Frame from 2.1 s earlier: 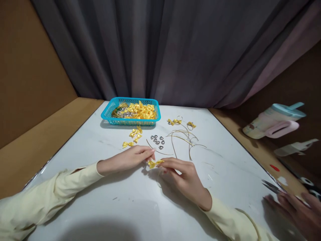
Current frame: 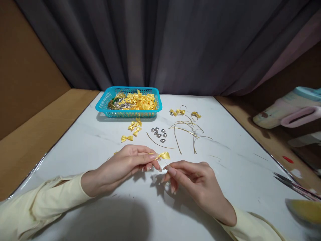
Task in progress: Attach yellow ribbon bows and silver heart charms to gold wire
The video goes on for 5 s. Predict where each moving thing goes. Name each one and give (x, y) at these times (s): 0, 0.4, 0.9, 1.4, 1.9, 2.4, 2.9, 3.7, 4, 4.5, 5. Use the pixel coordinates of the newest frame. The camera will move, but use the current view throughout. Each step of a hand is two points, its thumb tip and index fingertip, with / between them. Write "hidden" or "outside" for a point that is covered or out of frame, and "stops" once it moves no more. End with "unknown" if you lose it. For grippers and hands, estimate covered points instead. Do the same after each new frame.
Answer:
yellow ribbon bow: (161, 157) (161, 156) (161, 156) (161, 157) (160, 157) (161, 158) (161, 159) (160, 156) (161, 155) (144, 152) (136, 149)
gold wire: hidden hidden hidden hidden (165, 165) (166, 166) (169, 175) (174, 191) (174, 176) (169, 171) (170, 172)
left hand: (160, 156)/(160, 165) (159, 156)/(160, 166) (159, 157)/(161, 166) (159, 156)/(160, 167) (161, 158)/(160, 162) (156, 164)/(160, 166) (154, 173)/(159, 172) (158, 157)/(159, 164) (158, 153)/(160, 162) (147, 151)/(144, 156) (130, 139)/(127, 140)
right hand: (169, 168)/(164, 180) (169, 169)/(163, 180) (169, 169)/(163, 181) (169, 169)/(163, 182) (167, 170)/(163, 184) (166, 170)/(162, 185) (165, 170)/(166, 189) (169, 167)/(169, 180) (178, 155)/(177, 163) (171, 156)/(170, 162) (166, 155)/(168, 165)

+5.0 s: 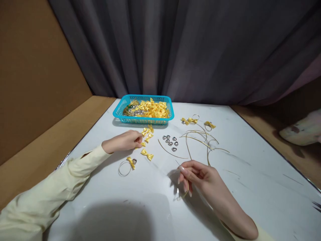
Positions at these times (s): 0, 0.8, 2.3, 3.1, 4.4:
yellow ribbon bow: (143, 143) (169, 173) (169, 162) (170, 163) (170, 153)
gold wire: (183, 183) (185, 187) (175, 170) (174, 172) (173, 161)
left hand: (142, 145)/(139, 145) (167, 182)/(169, 168) (170, 160)/(166, 183) (171, 163)/(165, 186) (170, 155)/(166, 169)
right hand: (178, 164)/(179, 176) (173, 169)/(175, 177) (184, 177)/(177, 187) (183, 181)/(175, 190) (180, 167)/(173, 174)

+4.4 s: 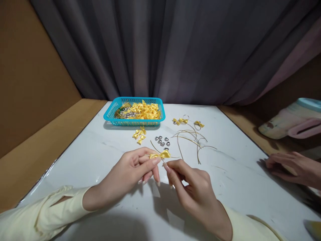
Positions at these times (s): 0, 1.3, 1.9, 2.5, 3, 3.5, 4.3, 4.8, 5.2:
yellow ribbon bow: (160, 155) (159, 157) (164, 167) (166, 160) (159, 166) (165, 182) (164, 173) (164, 168) (166, 174)
gold wire: (165, 163) hidden hidden (168, 183) hidden hidden (167, 164) (168, 171) (169, 177)
left hand: (162, 157)/(159, 171) (159, 160)/(158, 175) (160, 172)/(160, 188) (163, 158)/(165, 155) (168, 165)/(174, 190) (166, 167)/(182, 193) (168, 170)/(170, 184) (168, 165)/(175, 174) (168, 171)/(175, 179)
right hand: (172, 168)/(165, 176) (166, 164)/(165, 175) (173, 177)/(167, 187) (168, 166)/(176, 181) (160, 183)/(162, 185) (166, 168)/(164, 161) (170, 153)/(176, 144) (161, 157)/(170, 171) (159, 159)/(167, 177)

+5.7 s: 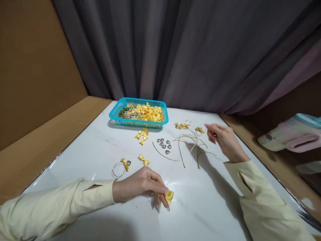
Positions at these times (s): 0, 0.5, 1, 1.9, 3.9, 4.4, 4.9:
yellow ribbon bow: (167, 195) (166, 190) (163, 191) (158, 190) (161, 158) (160, 158) (162, 160)
gold wire: (172, 184) (172, 181) (168, 178) (161, 177) (167, 192) (173, 176) (171, 170)
silver heart charm: (164, 147) (164, 147) (164, 147) hidden (162, 161) (161, 162) (162, 164)
left hand: (170, 191)/(167, 198) (170, 188)/(164, 194) (168, 190)/(162, 196) (166, 188)/(157, 195) (160, 157)/(162, 160) (161, 157)/(162, 161) (162, 159)/(160, 160)
right hand: (205, 124)/(215, 135) (211, 124)/(208, 129) (173, 144)/(179, 145) (163, 148)/(160, 147) (202, 195)/(208, 210) (169, 169)/(170, 173) (170, 165)/(168, 173)

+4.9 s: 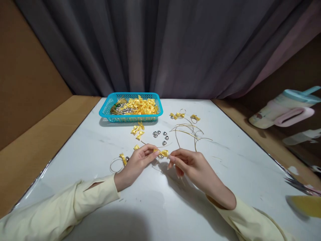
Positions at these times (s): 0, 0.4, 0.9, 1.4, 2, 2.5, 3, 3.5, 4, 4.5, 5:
gold wire: (171, 161) (163, 163) (161, 164) (161, 167) (159, 167) (157, 167) (157, 168) (157, 168) (156, 168) (156, 168) (162, 165)
left hand: (160, 151)/(159, 153) (159, 149)/(158, 150) (159, 152)/(161, 154) (161, 155)/(162, 159) (160, 154)/(161, 158) (161, 155)/(162, 158) (162, 155)/(162, 157) (162, 155)/(162, 157) (162, 154)/(162, 158) (162, 154)/(162, 157) (161, 154)/(159, 158)
right hand: (169, 156)/(168, 164) (168, 159)/(167, 168) (167, 159)/(168, 168) (172, 157)/(172, 165) (169, 162)/(171, 172) (169, 162)/(171, 172) (168, 162)/(171, 174) (168, 163)/(171, 174) (168, 163)/(170, 175) (168, 162)/(168, 174) (169, 168)/(166, 174)

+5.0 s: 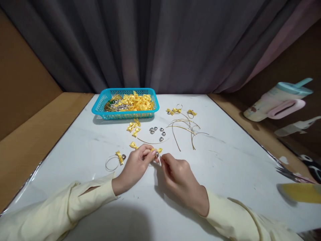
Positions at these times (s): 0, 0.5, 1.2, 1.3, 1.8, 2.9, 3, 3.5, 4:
yellow ribbon bow: (157, 151) (155, 150) (158, 156) (159, 159) (163, 171) (173, 206) (173, 205) (171, 185) (160, 157)
gold wire: (159, 161) hidden hidden hidden hidden (173, 170) (174, 165) (179, 155) (172, 152)
silver heart charm: (156, 155) (156, 156) (156, 161) (158, 163) (162, 179) outside (173, 223) (168, 191) (163, 165)
left hand: (157, 150)/(156, 155) (156, 152)/(156, 154) (146, 156)/(156, 158) (146, 158)/(157, 160) (155, 175)/(157, 179) (161, 193)/(171, 208) (161, 192)/(171, 208) (170, 177)/(168, 185) (158, 152)/(156, 158)
right hand: (166, 164)/(163, 170) (166, 165)/(160, 170) (165, 167)/(160, 167) (165, 167)/(161, 169) (168, 170)/(171, 169) (171, 134)/(178, 148) (175, 129)/(183, 141) (187, 121)/(193, 130) (176, 135)/(177, 139)

